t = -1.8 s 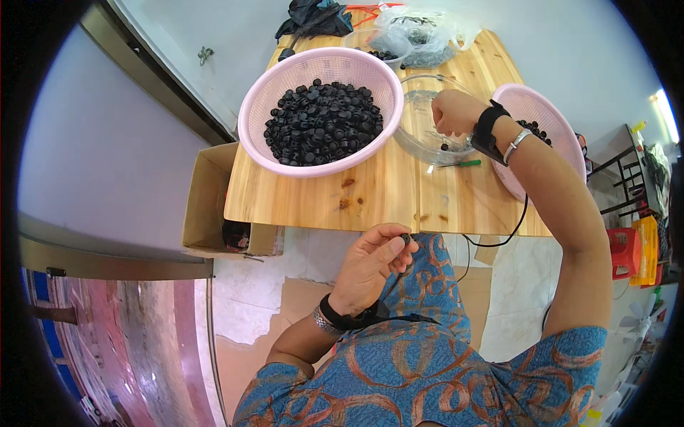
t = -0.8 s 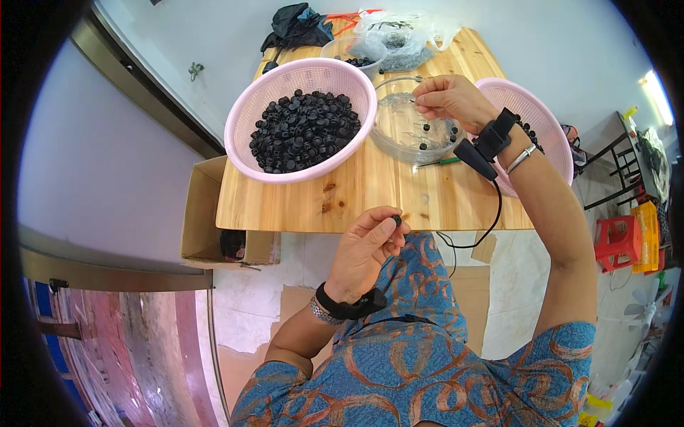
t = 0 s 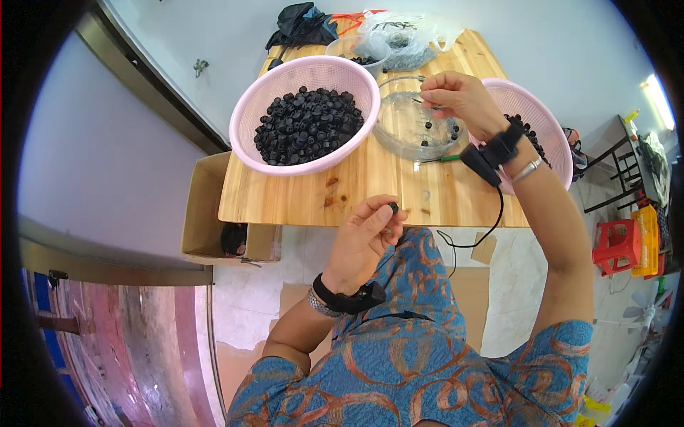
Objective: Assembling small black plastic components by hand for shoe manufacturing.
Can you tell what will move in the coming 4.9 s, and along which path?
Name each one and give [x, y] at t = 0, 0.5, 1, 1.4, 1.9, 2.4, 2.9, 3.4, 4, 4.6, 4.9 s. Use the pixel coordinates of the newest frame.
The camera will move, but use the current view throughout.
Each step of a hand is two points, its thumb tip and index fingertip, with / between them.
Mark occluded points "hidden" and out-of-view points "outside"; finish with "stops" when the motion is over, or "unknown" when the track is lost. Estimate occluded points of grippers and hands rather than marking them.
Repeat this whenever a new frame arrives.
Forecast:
small black plastic cap: [393, 207] [401, 213] [423, 234] [428, 227] [481, 234] [524, 236] [559, 223] [568, 218] [575, 231] [581, 237] [580, 242]
tiny metal pin: [417, 100] [412, 207] [421, 217] [427, 225] [483, 231] [525, 235] [559, 221] [567, 216] [575, 230] [581, 236] [580, 240]
left hand: [381, 210]/[392, 200] [392, 219]/[399, 201] [417, 240]/[420, 223] [421, 234]/[425, 218] [471, 236]/[474, 222] [517, 235]/[522, 223] [547, 232]/[558, 211] [491, 138]/[498, 137] [488, 138]/[493, 138] [491, 133]/[496, 132] [508, 122]/[510, 116]
right hand: [427, 97]/[425, 95] [425, 210]/[420, 203] [445, 243]/[441, 233] [458, 233]/[454, 215] [489, 247]/[494, 230] [523, 244]/[533, 234] [556, 231]/[566, 218] [571, 227]/[571, 211] [576, 238]/[577, 222] [580, 245]/[583, 229] [581, 249]/[582, 235]

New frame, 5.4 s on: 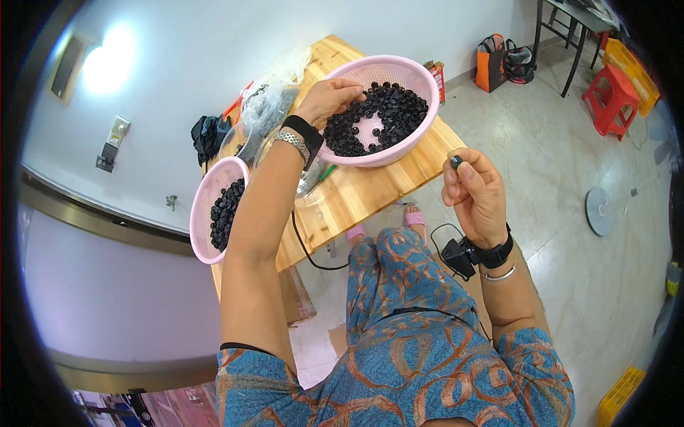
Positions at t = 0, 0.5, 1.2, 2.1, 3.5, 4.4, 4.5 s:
small black plastic cap: [455, 161] [450, 163] [368, 213] [353, 225] [355, 231] [355, 241] [355, 242]
tiny metal pin: [454, 159] [448, 161] [362, 214] hidden hidden hidden hidden
round black plastic housing: [363, 93] [356, 84] [350, 216] [344, 226] [348, 232] [350, 242] [350, 243]
left hand: [360, 92]/[361, 88] [351, 85]/[355, 82] [346, 226]/[346, 204] [339, 238]/[337, 218] [343, 240]/[342, 221] [347, 253]/[345, 236] [347, 254]/[345, 236]
right hand: [468, 167]/[456, 153] [460, 169]/[451, 157] [373, 221]/[369, 205] [357, 232]/[354, 218] [360, 239]/[361, 227] [357, 248]/[360, 238] [356, 249]/[360, 239]

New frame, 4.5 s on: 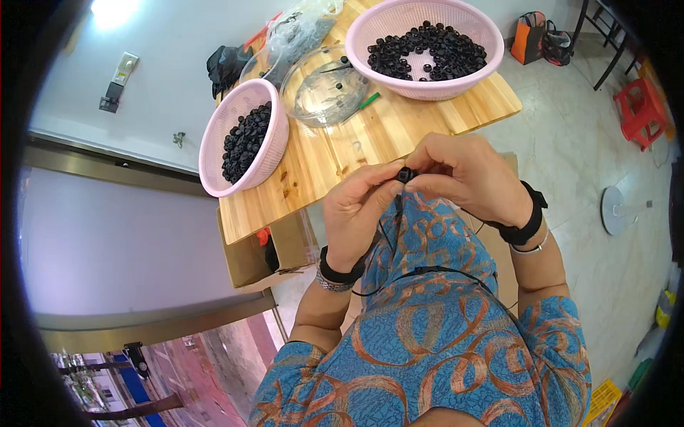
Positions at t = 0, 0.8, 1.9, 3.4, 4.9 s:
small black plastic cap: [411, 174] [416, 206] [408, 182] [387, 178] [369, 170]
round black plastic housing: [405, 175] [411, 209] [404, 186] [388, 181] [366, 172]
left hand: [396, 188]/[397, 168] [399, 216]/[408, 199] [390, 188]/[397, 178] [364, 185]/[388, 173] [351, 175]/[370, 168]
right hand: [417, 181]/[421, 170] [419, 227]/[431, 197] [405, 206]/[398, 172] [390, 200]/[385, 172] [369, 188]/[358, 160]

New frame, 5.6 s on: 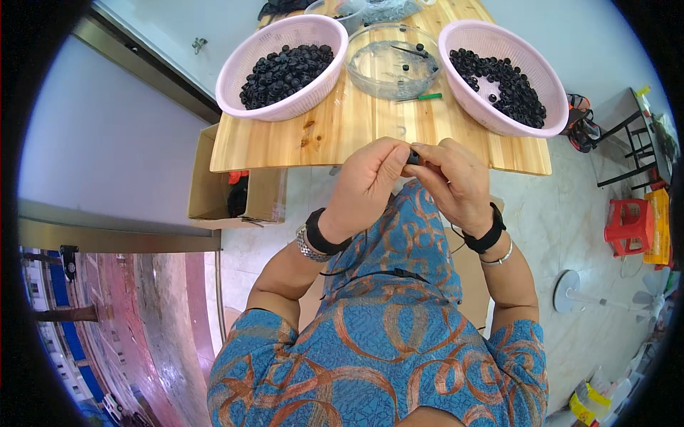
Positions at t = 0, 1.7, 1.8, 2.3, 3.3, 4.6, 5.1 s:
small black plastic cap: hidden hidden hidden hidden hidden [346, 74] [405, 115]
tiny metal pin: hidden hidden hidden hidden hidden [354, 69] [406, 107]
left hand: [407, 154]/[414, 155] [348, 21]/[340, 19] [344, 20]/[338, 19] [345, 23]/[346, 26] outside [330, 76]/[344, 65] [387, 119]/[397, 104]
right hand: [414, 174]/[418, 148] [420, 175]/[420, 154] [422, 172]/[421, 153] [420, 147]/[420, 128] [401, 57]/[400, 55] [374, 65]/[367, 56] [423, 116]/[420, 104]

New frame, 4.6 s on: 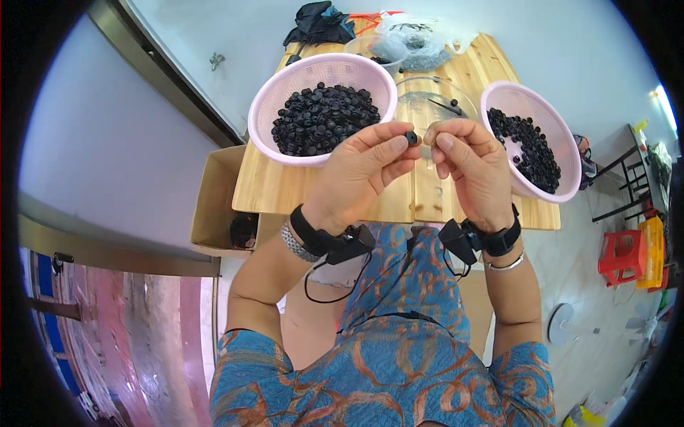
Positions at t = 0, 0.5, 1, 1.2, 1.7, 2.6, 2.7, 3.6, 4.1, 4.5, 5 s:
small black plastic cap: [410, 139] [464, 191] [487, 207] [483, 198] [477, 215] [472, 207] [470, 216] [469, 242] [478, 247] [494, 243] [482, 249]
tiny metal pin: [423, 139] [473, 189] [488, 205] [484, 196] [477, 213] [473, 202] [471, 211] [469, 238] [478, 245] [492, 243] [481, 245]
round black plastic housing: hidden hidden hidden hidden hidden [478, 217] [475, 225] hidden hidden [459, 234] [464, 241]
left hand: [395, 139]/[407, 128] [450, 195]/[458, 179] [477, 211]/[482, 196] [471, 201]/[478, 189] [468, 215]/[473, 204] [464, 213]/[470, 198] [460, 221]/[467, 206] [460, 249]/[464, 232] [468, 253]/[473, 238] [449, 238]/[454, 224] [454, 248]/[462, 227]
right hand: [445, 139]/[437, 127] [486, 199]/[484, 186] [511, 221]/[513, 208] [550, 198]/[546, 188] [526, 152]/[528, 149] [483, 227]/[487, 210] [478, 234]/[482, 218] [473, 251]/[474, 234] [477, 255]/[483, 237] [492, 252]/[498, 238] [480, 256]/[488, 244]

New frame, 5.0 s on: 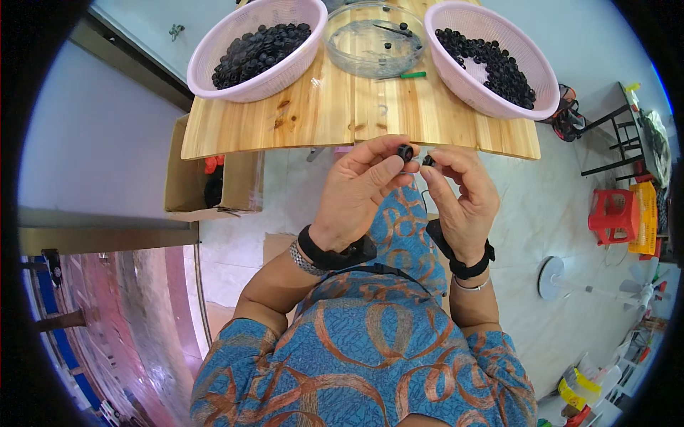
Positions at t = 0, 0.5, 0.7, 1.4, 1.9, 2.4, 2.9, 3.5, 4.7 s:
small black plastic cap: [429, 161] [421, 163] [424, 165] [420, 167] [425, 176] [424, 187] [420, 190] [405, 153] hidden
round black plastic housing: [405, 153] [404, 155] [408, 158] [414, 164] [419, 174] [419, 188] [415, 191] [402, 153] hidden
left hand: [392, 161]/[402, 138] [389, 162]/[399, 140] [394, 165]/[404, 144] [398, 169]/[410, 147] [403, 178]/[415, 160] [404, 185]/[419, 172] [401, 186]/[411, 177] [385, 146]/[394, 137] [316, 4]/outside
right hand: [428, 171]/[436, 155] [423, 172]/[432, 155] [424, 175]/[434, 161] [427, 182]/[436, 166] [428, 189]/[437, 170] [420, 208]/[439, 178] [413, 214]/[426, 184] [411, 182]/[424, 151] [417, 156]/[423, 149]

